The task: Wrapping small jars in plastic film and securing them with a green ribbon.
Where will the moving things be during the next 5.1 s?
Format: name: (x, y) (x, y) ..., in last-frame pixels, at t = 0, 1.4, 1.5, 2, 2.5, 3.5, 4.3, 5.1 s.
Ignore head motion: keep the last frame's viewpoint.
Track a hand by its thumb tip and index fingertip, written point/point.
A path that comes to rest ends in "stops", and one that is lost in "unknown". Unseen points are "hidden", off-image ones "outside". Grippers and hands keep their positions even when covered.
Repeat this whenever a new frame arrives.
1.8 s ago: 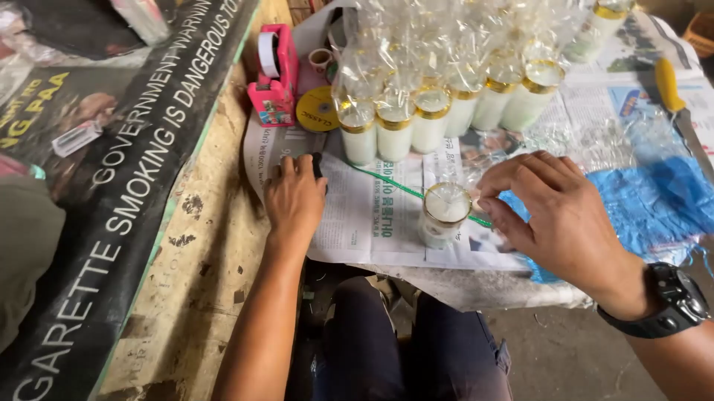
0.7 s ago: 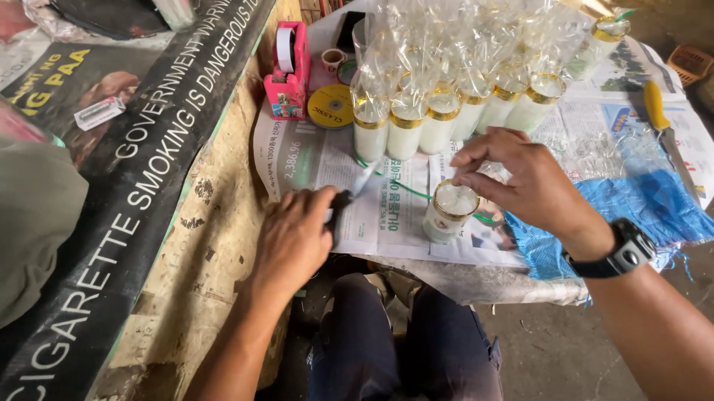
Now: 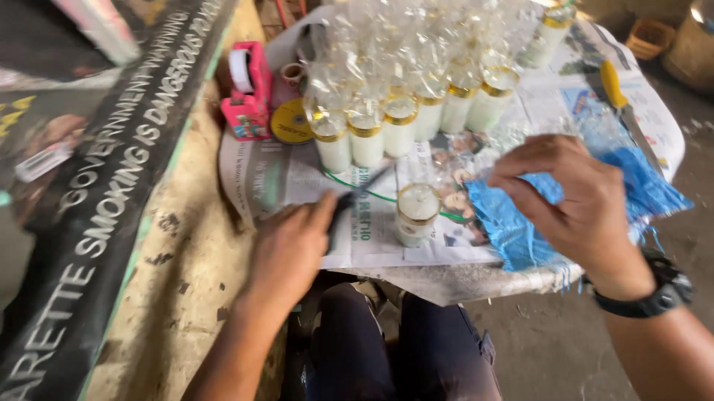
black-handled scissors: (348, 200) (304, 206) stops
green ribbon: (382, 197) (382, 197) (449, 216) (414, 164) (414, 156) (401, 180) (419, 197) (421, 189)
left hand: (315, 232)/(333, 190) (393, 200)/(399, 190) (396, 198)/(399, 196) (401, 175)/(426, 154) (404, 159)/(409, 168) (405, 175)/(412, 175) (423, 205)/(425, 209) (418, 189)/(412, 192)
right hand: (497, 178)/(498, 177) (491, 238)/(489, 221) (465, 227)/(467, 214) (446, 165)/(444, 154) (448, 190)/(433, 199) (447, 176)/(442, 175) (440, 181)/(424, 181) (438, 185)/(433, 185)

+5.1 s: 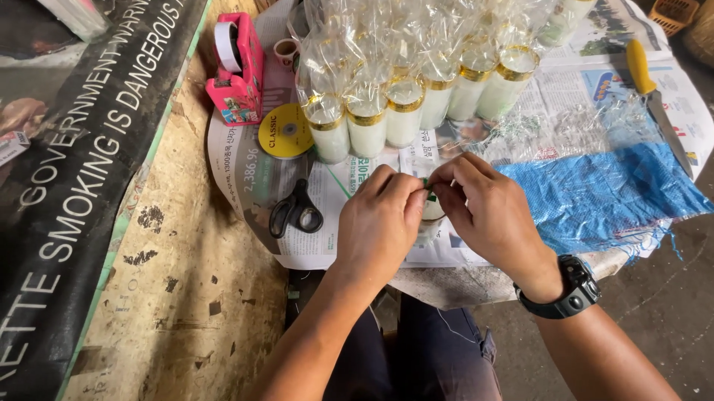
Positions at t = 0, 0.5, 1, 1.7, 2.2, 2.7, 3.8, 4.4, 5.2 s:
black-handled scissors: (298, 203) (298, 203) (298, 203) (298, 203) (298, 203) (298, 203) (304, 199) (281, 260) (353, 299)
white gold-rimmed jar in film: (431, 216) (425, 218) (425, 217) (420, 207) (426, 205) (425, 209) (427, 202) (415, 203) (424, 200)
green ribbon: (425, 187) (428, 192) (427, 195) (419, 229) (415, 234) (353, 228) (381, 236) stops
left hand: (422, 189)/(416, 192) (417, 189)/(424, 195) (414, 187)/(419, 191) (414, 244)/(411, 250) (419, 241)/(408, 244) (436, 243)/(421, 256) (307, 212)/(299, 190) (281, 288)/(286, 267) (366, 338)/(367, 292)
right hand: (445, 184)/(439, 185) (441, 198)/(438, 195) (442, 193)/(441, 193) (443, 189)/(444, 191) (447, 193)/(444, 209) (425, 187)/(433, 186) (429, 219)/(452, 195) (415, 226)/(438, 173) (443, 214)/(418, 169)

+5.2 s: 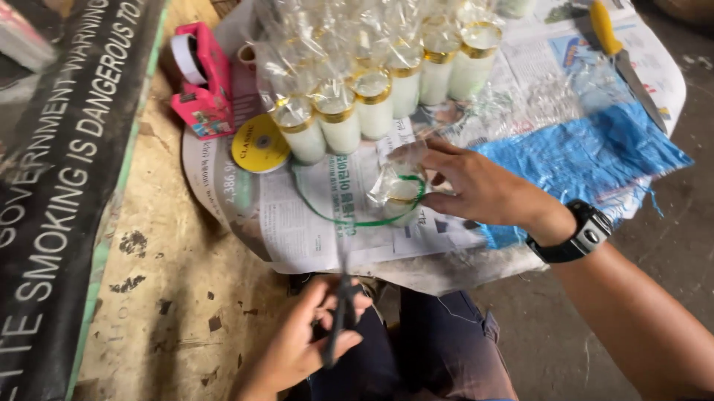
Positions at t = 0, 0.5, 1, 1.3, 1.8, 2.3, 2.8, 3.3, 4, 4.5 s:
black-handled scissors: (341, 301) (404, 279) (420, 231) (403, 249) (314, 257) (324, 223) (367, 188) (310, 200) (255, 192) (259, 156)
white gold-rimmed jar in film: (402, 193) (403, 190) (403, 190) (403, 190) (403, 190) (399, 204) (400, 207) (399, 201) stops
green ribbon: (363, 224) (377, 219) (369, 215) (359, 220) stops
clear plastic film scrap: hidden hidden hidden hidden hidden hidden hidden (482, 181) (516, 319) hidden
left hand: (359, 338)/(355, 293) (415, 323)/(404, 279) (437, 266)/(431, 227) (417, 298)/(407, 249) (308, 300)/(297, 245) (309, 265)/(308, 219) (335, 207)/(348, 191) (278, 230)/(284, 219) (269, 214)/(245, 190) (277, 164)/(258, 164)
right hand: (421, 204)/(391, 163) (437, 188)/(438, 192) (439, 198)/(443, 200) (434, 188)/(432, 157) (380, 213)/(420, 174) (392, 169)/(394, 167) (392, 164)/(391, 166) (489, 181)/(481, 186) (547, 314)/(545, 281) (401, 243)/(417, 157)

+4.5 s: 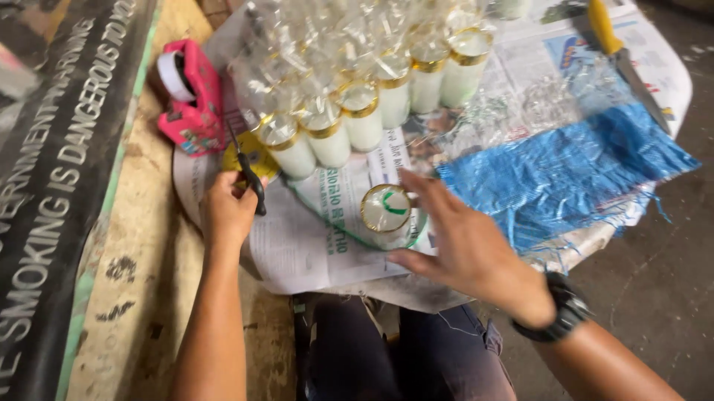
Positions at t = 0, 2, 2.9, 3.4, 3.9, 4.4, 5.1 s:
black-handled scissors: (247, 173) (236, 171) (249, 163) (264, 170) (268, 181) stops
white gold-rimmed jar in film: (464, 67) (464, 67) (502, 58) (400, 201) stops
blue woven sack piece: (569, 173) (569, 173) (569, 173) (569, 173) (580, 228) (584, 225) (592, 215)
left hand: (265, 179)/(247, 179) (264, 187)/(239, 181) (267, 176)/(247, 172) (272, 179)/(251, 174) (240, 211)/(236, 214) (458, 250)/(460, 252) (462, 250)/(458, 246)
right hand: (388, 260)/(401, 171) outside (527, 44)/(529, 38) (413, 218)/(424, 166) (507, 276)/(482, 211) (521, 286)/(483, 224) (516, 245)/(514, 238)

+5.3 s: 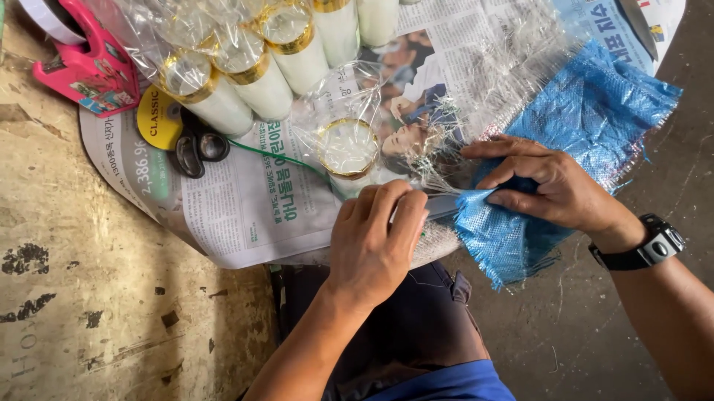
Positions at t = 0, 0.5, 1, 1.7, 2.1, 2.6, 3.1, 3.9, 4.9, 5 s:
white gold-rimmed jar in film: (350, 157) (350, 157) (350, 157) (350, 157) (350, 157) (350, 157) (350, 157) (349, 167) (340, 168) (346, 168)
blue woven sack piece: (563, 162) (560, 160) (556, 167) (542, 128) stops
thin clear plastic strand: (440, 205) (445, 195) hidden hidden (319, 304) (381, 317) hidden hidden hidden hidden
left hand: (423, 202)/(416, 202) (427, 194)/(430, 194) (410, 205)/(417, 216) (262, 259)/(257, 285) (216, 318)/(240, 339) (356, 343)/(392, 328) (236, 170)/(245, 149) (341, 143)/(330, 137) (318, 145)/(314, 150) (333, 159)/(329, 131)
right hand: (493, 202)/(477, 189) (489, 203)/(475, 191) (487, 207)/(470, 185) (435, 176)/(421, 165) (391, 304)/(381, 305) (391, 297)/(383, 291) (363, 142)/(362, 49) (362, 128)/(374, 135) (357, 119)/(334, 96) (350, 132)/(345, 98)

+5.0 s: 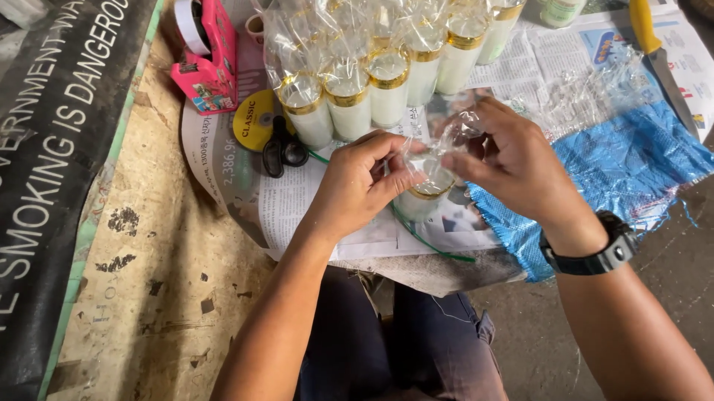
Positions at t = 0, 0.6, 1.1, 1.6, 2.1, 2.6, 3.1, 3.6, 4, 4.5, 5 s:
white gold-rimmed jar in film: (425, 187) (421, 189) (423, 191) (423, 191) (421, 193) (423, 194) (417, 204) (421, 189) (422, 172) (409, 300) (435, 180)
thin clear plastic strand: hidden hidden hidden (376, 223) hidden hidden hidden hidden hidden hidden (415, 209)
left hand: (423, 175)/(423, 153) (427, 160)/(421, 156) (417, 168)/(424, 155) (416, 165)/(416, 161) (412, 158)/(424, 154) (372, 127)/(382, 150) (441, 142)/(417, 162) (405, 139)/(397, 172) (372, 182)/(394, 197) (444, 188)/(466, 194) (401, 218)/(402, 227)
right hand: (441, 157)/(440, 129) (452, 173)/(475, 171) (451, 174)/(477, 187) (438, 166)/(453, 178) (434, 163)/(457, 179) (447, 173)/(442, 193) (444, 176)/(438, 183) (452, 167)/(436, 160) (458, 138)/(454, 115) (518, 217)/(473, 205) (481, 161)/(457, 136)

